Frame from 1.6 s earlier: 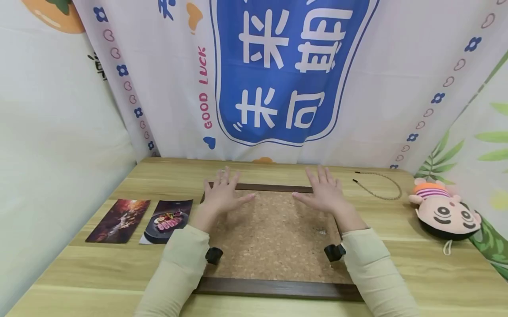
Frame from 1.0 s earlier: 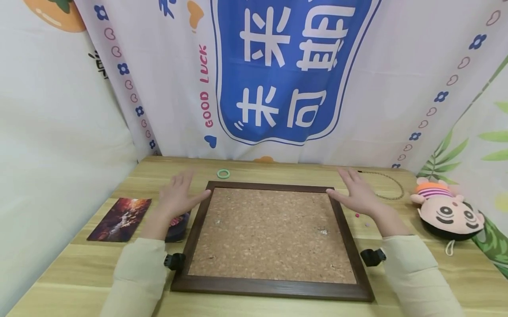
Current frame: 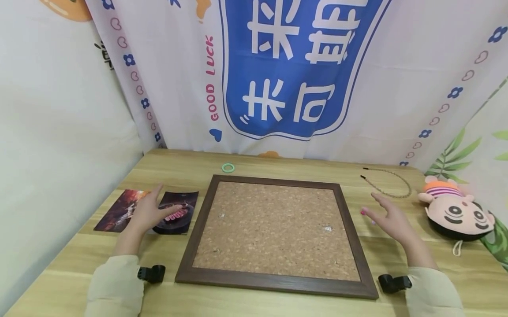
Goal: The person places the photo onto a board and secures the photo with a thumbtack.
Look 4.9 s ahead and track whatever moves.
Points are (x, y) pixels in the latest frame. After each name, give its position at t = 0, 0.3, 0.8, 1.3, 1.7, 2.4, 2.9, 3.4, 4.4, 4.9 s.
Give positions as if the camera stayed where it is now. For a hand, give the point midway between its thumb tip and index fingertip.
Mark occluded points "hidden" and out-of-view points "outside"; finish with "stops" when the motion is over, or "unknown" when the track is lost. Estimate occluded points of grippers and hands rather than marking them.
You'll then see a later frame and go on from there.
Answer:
photo of a plate of food: (176, 213) (176, 213) (178, 213) (178, 213) (180, 211) (178, 193) (222, 179) (268, 185) (320, 207) (320, 209)
white thumbtack: (373, 222) (373, 222) (373, 223) (373, 223) (373, 223) (375, 202) (359, 178) (334, 166) (321, 174) (320, 184)
left hand: (164, 194) (163, 199) (162, 207) (163, 210) (165, 207) (159, 188) (203, 175) (247, 181) (300, 200) (299, 204)
right hand: (362, 200) (369, 205) (367, 217) (366, 219) (368, 217) (368, 201) (352, 179) (326, 166) (314, 175) (312, 183)

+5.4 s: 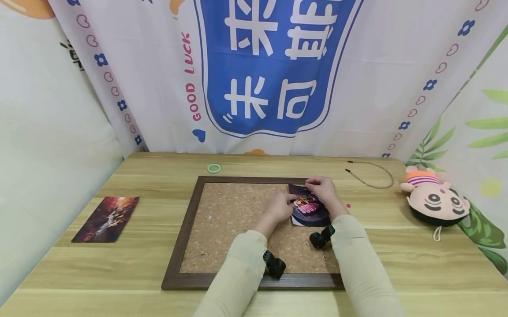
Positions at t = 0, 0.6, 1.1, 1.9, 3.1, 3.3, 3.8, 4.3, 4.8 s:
right hand: (299, 184) (298, 186) (297, 187) (297, 189) (298, 188) (298, 189) (303, 179) (333, 172) (342, 189)

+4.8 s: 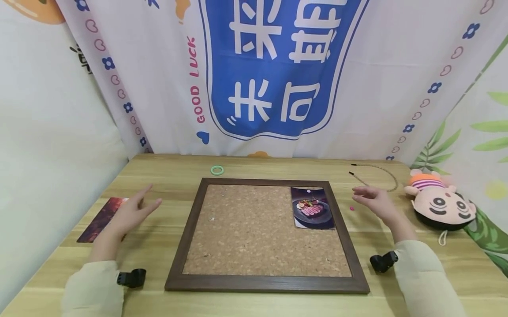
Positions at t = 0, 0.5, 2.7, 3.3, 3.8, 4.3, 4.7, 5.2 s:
photo of a red-orange scene: (104, 217) (117, 219) (133, 210) (166, 192) (200, 191) (218, 200) (223, 205) (223, 205)
pink thumbtack: (352, 209) (352, 209) (360, 188) (329, 170) (282, 166) (246, 169) (234, 176) (225, 180)
left hand: (149, 190) (113, 203) (116, 201) (146, 184) (178, 184) (197, 191) (202, 196) (204, 197)
right hand: (346, 192) (346, 203) (353, 188) (320, 171) (274, 169) (238, 171) (225, 177) (216, 182)

